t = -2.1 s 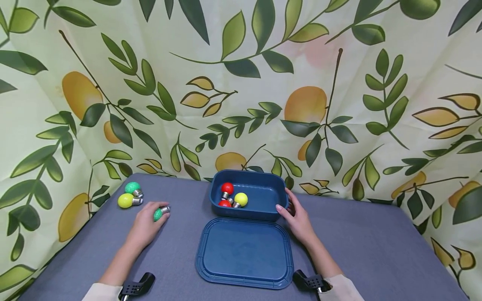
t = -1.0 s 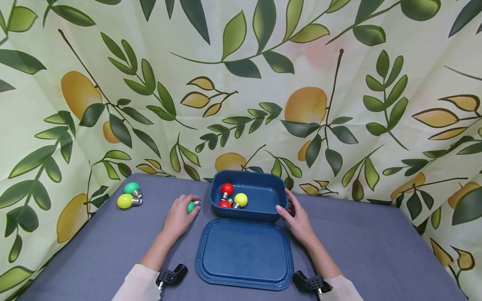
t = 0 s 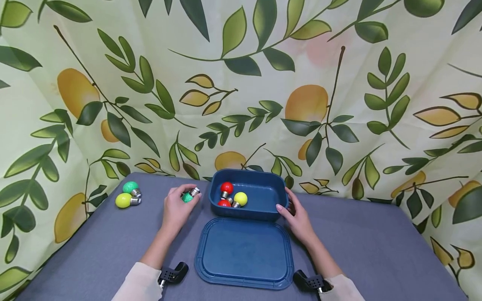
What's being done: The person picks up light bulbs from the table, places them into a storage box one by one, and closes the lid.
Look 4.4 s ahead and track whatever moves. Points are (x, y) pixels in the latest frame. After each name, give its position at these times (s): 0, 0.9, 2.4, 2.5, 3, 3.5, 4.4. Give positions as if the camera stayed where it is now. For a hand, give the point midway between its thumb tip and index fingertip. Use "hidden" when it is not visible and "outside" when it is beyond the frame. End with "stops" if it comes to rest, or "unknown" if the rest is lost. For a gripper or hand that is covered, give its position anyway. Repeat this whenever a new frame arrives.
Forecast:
green light bulb: (189, 196) (230, 185) (238, 191) (238, 191) (250, 195) stops
left hand: (199, 192) (230, 182) (239, 187) (239, 185) (217, 184) (174, 186) (143, 195)

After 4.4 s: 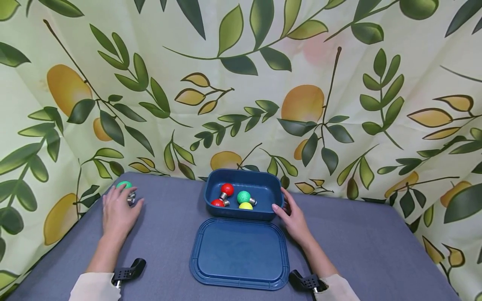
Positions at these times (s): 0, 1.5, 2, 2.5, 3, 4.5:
yellow light bulb: hidden (138, 202) (142, 201) (145, 202) (157, 196) (228, 188)
left hand: (137, 196) (146, 199) (147, 198) (147, 195) (156, 186) (232, 180)

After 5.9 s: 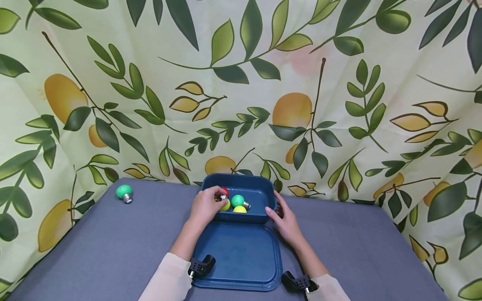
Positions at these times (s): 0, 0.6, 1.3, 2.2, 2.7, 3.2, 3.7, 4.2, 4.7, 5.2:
green light bulb: (124, 193) (124, 193) (124, 193) (124, 193) (126, 195) (127, 196) (133, 200) (146, 200) (161, 205) (176, 205)
left hand: (228, 200) (229, 199) (229, 194) (163, 181) (138, 189) (135, 198) (141, 199) (149, 193) (165, 201) (181, 200)

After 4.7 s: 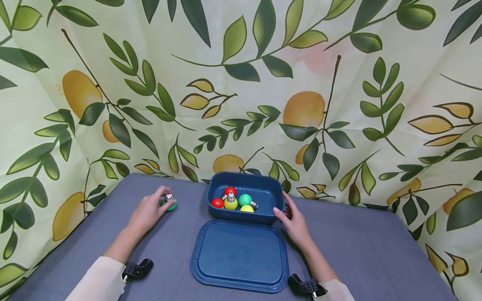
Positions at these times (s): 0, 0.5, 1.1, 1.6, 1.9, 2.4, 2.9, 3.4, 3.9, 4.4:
green light bulb: (169, 201) (184, 202) (200, 193) (210, 185) (216, 185) (220, 190) stops
left hand: (173, 197) (189, 197) (205, 188) (215, 180) (221, 180) (223, 187) (223, 189) (222, 188) (210, 191) (199, 214)

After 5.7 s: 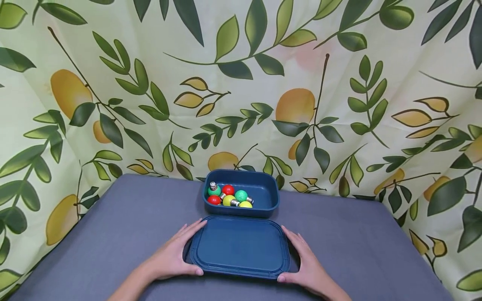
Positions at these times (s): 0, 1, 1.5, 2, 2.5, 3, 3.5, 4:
blue storage box lid: (239, 246) (244, 219) (251, 193) (252, 176) (250, 178) (243, 193) stops
left hand: (208, 247) (189, 213) (194, 183) (200, 164) (221, 174) (221, 184) (220, 186) (219, 182)
right hand: (278, 252) (306, 220) (315, 197) (303, 181) (286, 179) (272, 190) (269, 192) (266, 189)

